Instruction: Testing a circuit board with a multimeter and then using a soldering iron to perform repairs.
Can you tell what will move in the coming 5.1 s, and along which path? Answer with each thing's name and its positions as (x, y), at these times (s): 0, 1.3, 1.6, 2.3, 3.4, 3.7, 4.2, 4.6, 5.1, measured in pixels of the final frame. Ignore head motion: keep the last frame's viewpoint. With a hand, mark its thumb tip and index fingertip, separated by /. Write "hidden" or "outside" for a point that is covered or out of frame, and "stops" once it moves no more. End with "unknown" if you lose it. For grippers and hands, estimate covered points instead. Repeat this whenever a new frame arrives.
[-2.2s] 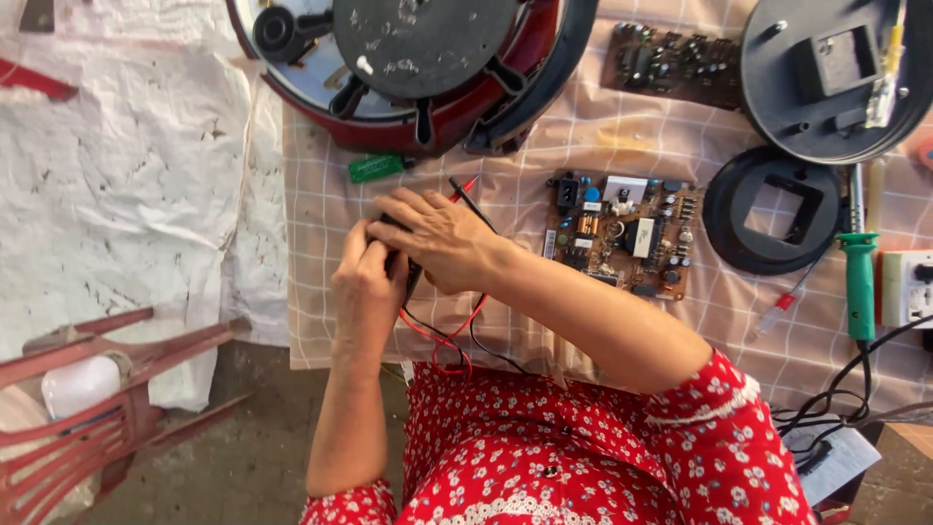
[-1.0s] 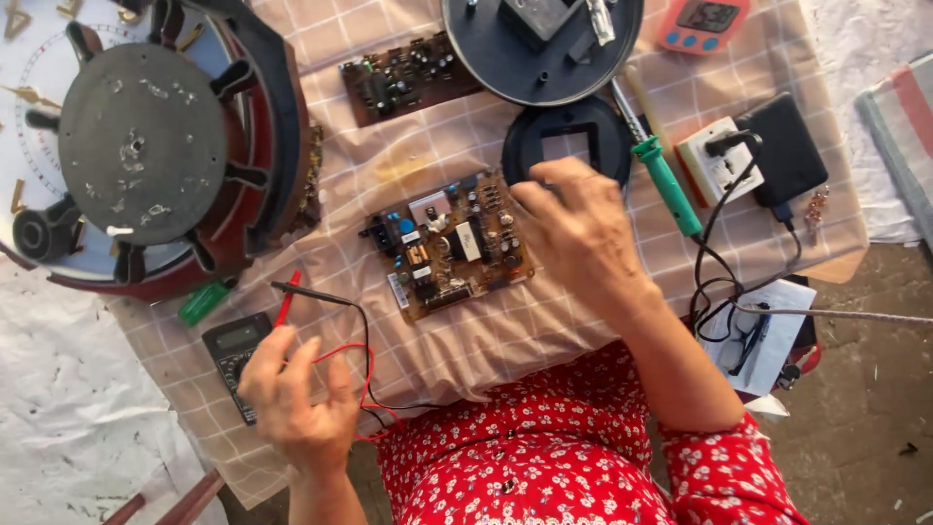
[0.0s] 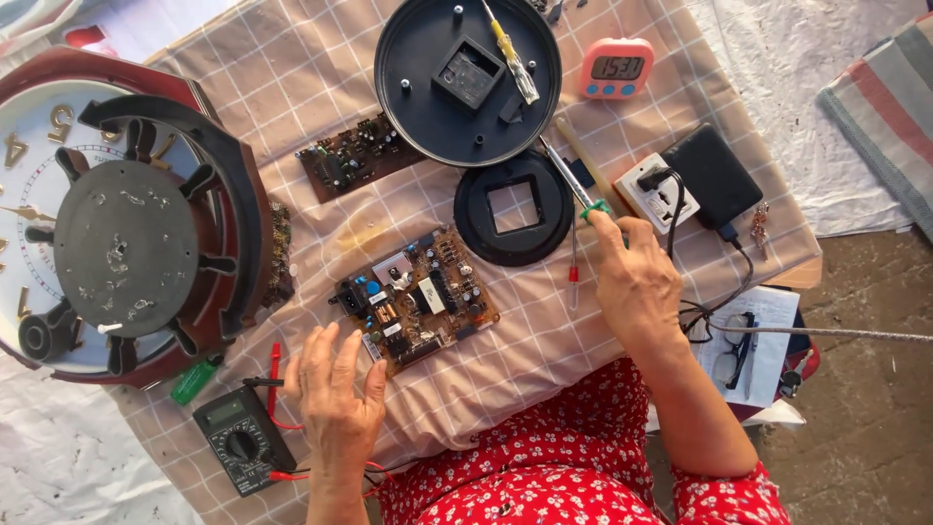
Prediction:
yellow and clear tester screwdriver: (510, 54) (514, 46) (533, 90) (637, 322) (580, 284) (554, 284) (488, 283) (524, 234) (486, 218)
left hand: (383, 359)/(356, 336) (372, 375)/(359, 359) (352, 408)/(340, 384) (341, 343)/(317, 319) (376, 321)/(367, 291) (367, 328)/(346, 297) (366, 325)/(345, 296) (358, 319)/(346, 299) (363, 328)/(348, 300)
right hand: (626, 258)/(595, 215) (533, 63)/(534, 57) (544, 139)/(549, 140) (687, 346)/(671, 320) (641, 282)/(613, 274) (596, 285)/(588, 270) (520, 292)/(526, 278) (552, 259)/(566, 248) (581, 233)/(570, 218)

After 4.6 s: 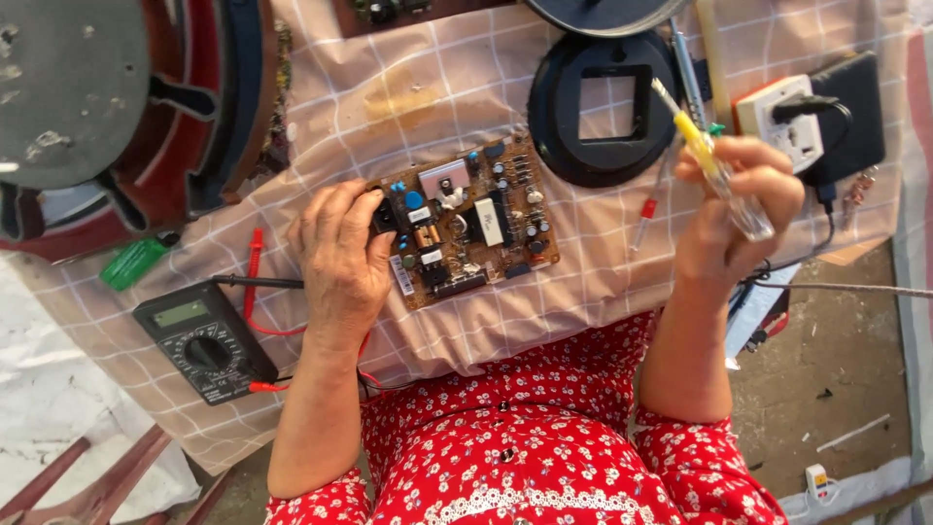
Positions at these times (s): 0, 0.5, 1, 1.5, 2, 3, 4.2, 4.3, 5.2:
green-handled soldering iron: (706, 130) (713, 138) (753, 272) (503, 353) (653, 262) (660, 221) (651, 214) stops
yellow and clear tester screwdriver: (711, 160) (645, 112) stops
left hand: (389, 224)/(377, 195) (405, 240)/(384, 198) (426, 305)/(412, 269) (434, 331)/(454, 336) (453, 310)/(378, 227) (439, 308)/(395, 217) (412, 255)/(364, 187) stops
right hand: (706, 199)/(723, 187) (710, 168)/(702, 145) (759, 314)/(758, 292) (554, 422)/(547, 376) (705, 288)/(681, 275) (701, 230)/(682, 231) (685, 225)/(671, 226) stops

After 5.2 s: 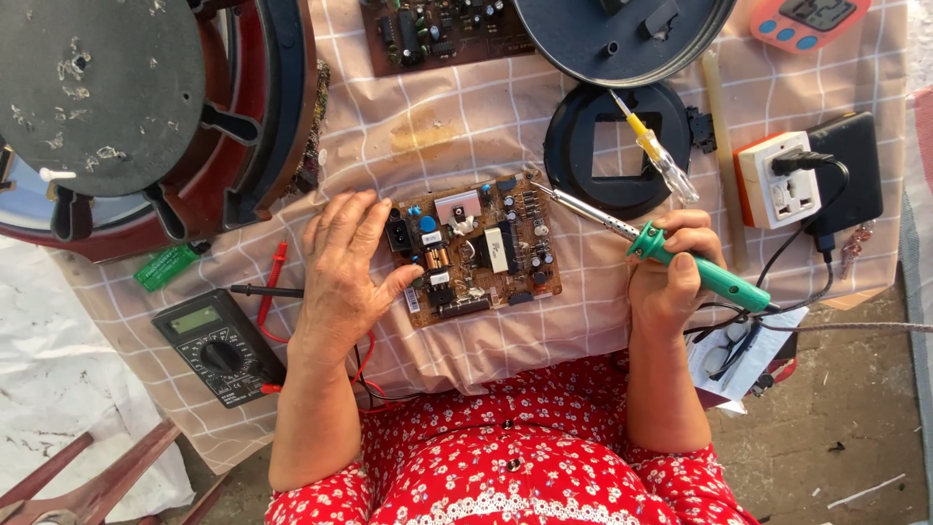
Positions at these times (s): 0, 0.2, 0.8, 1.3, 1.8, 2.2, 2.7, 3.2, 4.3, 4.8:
green-handled soldering iron: (652, 245) (653, 246) (653, 245) (658, 245) (656, 251) (653, 256) (668, 263) (654, 256) (668, 260) (661, 260)
left hand: (425, 272)/(387, 206) (437, 348)/(416, 290) (417, 524)/(459, 515) (407, 255)/(370, 206) (401, 253)/(372, 203) (404, 250)/(377, 206) (403, 250)/(376, 207) stops
right hand: (687, 254)/(671, 254) (684, 254)/(668, 254) (683, 251)/(669, 248) (696, 257)/(679, 254) (700, 261)/(683, 262) (693, 277)/(676, 264) (691, 273)/(678, 259) (672, 260)/(672, 249) (697, 272)/(689, 265) (689, 268)/(689, 261)

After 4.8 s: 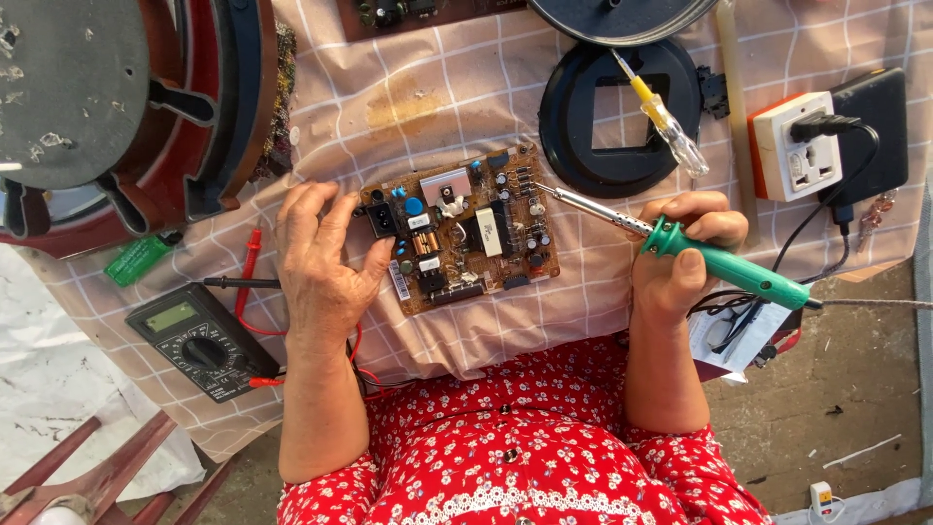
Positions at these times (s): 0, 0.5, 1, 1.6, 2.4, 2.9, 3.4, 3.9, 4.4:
green-handled soldering iron: (668, 239) (669, 239) (675, 246) (672, 239) (662, 242) (655, 243) (649, 252) (644, 254) (689, 260)
left hand: (391, 233)/(355, 197) (391, 232)/(359, 199) (398, 247)/(359, 217) (396, 239)/(353, 217) (395, 236)/(359, 206) stops
right hand: (699, 249)/(698, 240) (695, 251)/(693, 244) (695, 257)/(686, 250) (700, 248)/(695, 239) (685, 254)/(685, 247) (673, 257)/(678, 247) (666, 271)/(670, 261) (657, 277)/(660, 268) (714, 272)/(705, 261)

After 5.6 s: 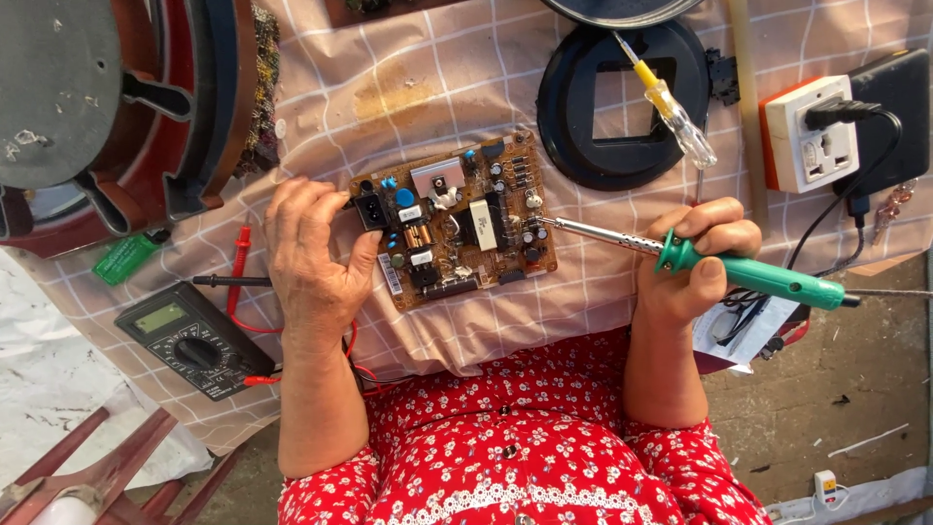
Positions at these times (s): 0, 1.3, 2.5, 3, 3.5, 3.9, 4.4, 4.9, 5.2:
green-handled soldering iron: (681, 255) (685, 264) (669, 280) (674, 271) (705, 276) (641, 334) (630, 330) (660, 311) (668, 310)
left hand: (380, 232)/(346, 197) (361, 228)/(331, 195) (367, 240)/(327, 215) (367, 240)/(328, 211) (366, 230)/(325, 199) (364, 233)/(334, 196) stops
right hand: (723, 262)/(712, 255) (715, 275)/(709, 255) (685, 287)/(683, 253) (691, 273)/(688, 248) (728, 271)/(717, 262) (646, 361)/(659, 339) (636, 364)/(635, 340) (674, 332)/(670, 314) (692, 323)/(681, 310)

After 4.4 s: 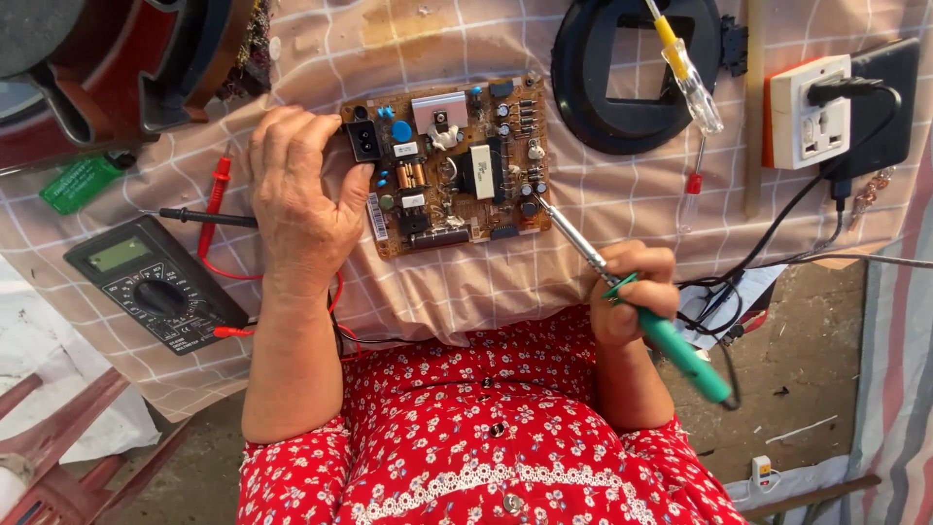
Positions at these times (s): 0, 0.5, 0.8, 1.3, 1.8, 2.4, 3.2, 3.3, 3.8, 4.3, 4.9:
green-handled soldering iron: (624, 290) (654, 272) (660, 273) (659, 276) (652, 279) (641, 298) (642, 299) (639, 300) (661, 269) (667, 271) (659, 272)
right hand: (628, 322)/(626, 301) (667, 292)/(662, 277) (685, 285)/(672, 274) (679, 292)/(668, 278) (666, 295)/(659, 278) (653, 317)/(651, 302) (651, 313)/(644, 298) (647, 316)/(642, 300) (682, 280)/(666, 266) (690, 268)/(673, 261) (685, 276)/(666, 266)

